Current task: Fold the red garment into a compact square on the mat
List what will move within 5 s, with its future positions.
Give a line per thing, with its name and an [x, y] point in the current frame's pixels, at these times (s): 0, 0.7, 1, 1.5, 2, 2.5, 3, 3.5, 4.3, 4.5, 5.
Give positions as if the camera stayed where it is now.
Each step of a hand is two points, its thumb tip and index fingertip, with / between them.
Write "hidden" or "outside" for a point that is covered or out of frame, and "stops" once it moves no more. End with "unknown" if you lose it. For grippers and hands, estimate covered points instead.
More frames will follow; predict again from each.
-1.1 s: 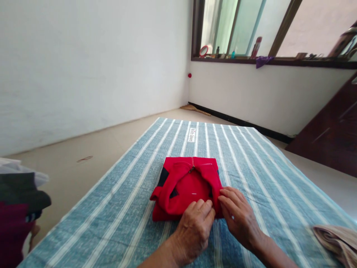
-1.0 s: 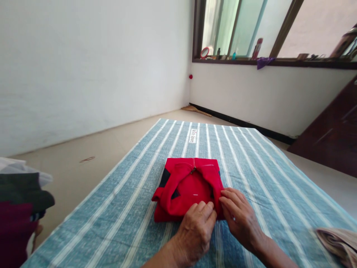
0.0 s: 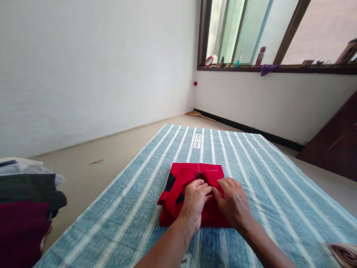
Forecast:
red zip-collar garment: [195, 194] [198, 196] [199, 197] [200, 199] [199, 195] [200, 195] [199, 200] [199, 200] [197, 194] stops
left hand: [214, 187]/[210, 185] [205, 197]/[204, 187] [193, 223]/[200, 214] [161, 208]/[166, 200] [164, 210]/[169, 205] [166, 198]/[167, 196] [166, 197]/[166, 196] [169, 200]/[166, 193] [172, 195]/[165, 187] [172, 195]/[165, 186] [174, 197]/[167, 188]
right hand: [216, 187]/[216, 189] [214, 180]/[213, 182] [207, 184]/[204, 186] [182, 226]/[175, 217] [181, 222]/[175, 217] [198, 220]/[191, 216] [193, 219]/[187, 219] [188, 217]/[182, 217] [235, 189]/[234, 191] [228, 184]/[230, 191] [226, 184]/[229, 189]

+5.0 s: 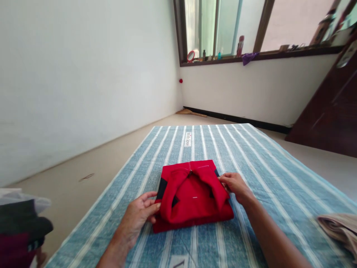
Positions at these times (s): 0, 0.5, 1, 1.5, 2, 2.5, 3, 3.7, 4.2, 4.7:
red zip-collar garment: [191, 194] [195, 196] [195, 198] [196, 199] [195, 200] [194, 202] stops
left hand: [165, 203]/[159, 194] [168, 206]/[164, 197] [170, 210]/[166, 197] [168, 211]/[169, 198] [171, 210]/[172, 200] [171, 211]/[172, 202] [170, 214]/[174, 204] [171, 199]/[177, 198] [166, 207]/[163, 200] [173, 200]/[174, 194]
right hand: [219, 179]/[222, 184] [219, 180]/[221, 183] [218, 185]/[222, 188] [218, 184]/[221, 186] [222, 179]/[224, 177] [183, 215]/[175, 210] [177, 210]/[175, 214] [177, 211]/[174, 218] [175, 214]/[167, 216] [176, 215]/[173, 221]

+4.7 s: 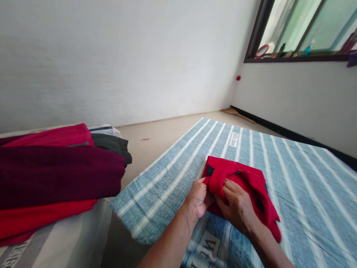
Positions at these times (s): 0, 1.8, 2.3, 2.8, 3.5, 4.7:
left hand: [219, 181]/[220, 177] [232, 181]/[229, 174] [224, 190]/[226, 177] [206, 179]/[220, 176] [214, 176]/[210, 179] [207, 179]/[206, 175]
right hand: [220, 194]/[216, 197] [225, 173]/[222, 169] unknown

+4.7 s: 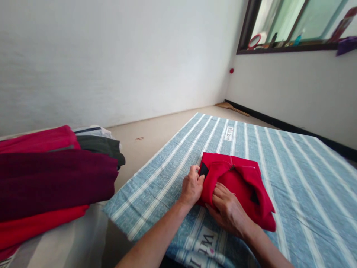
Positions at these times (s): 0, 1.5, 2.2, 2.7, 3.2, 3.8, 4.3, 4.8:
red zip-collar garment: [234, 188] [230, 183] stops
left hand: [202, 176]/[201, 171] [204, 180]/[203, 169] [202, 184]/[202, 172] [200, 182]/[202, 173] [200, 183]/[201, 170] [208, 158]/[210, 155] [206, 159]/[207, 156] [202, 155]/[201, 154]
right hand: [209, 203]/[204, 205] [268, 199]/[267, 198] [265, 202]/[263, 201] [266, 199]/[262, 200] [274, 186]/[270, 187] [226, 186]/[223, 191] [218, 191]/[218, 200] [220, 183]/[219, 191]

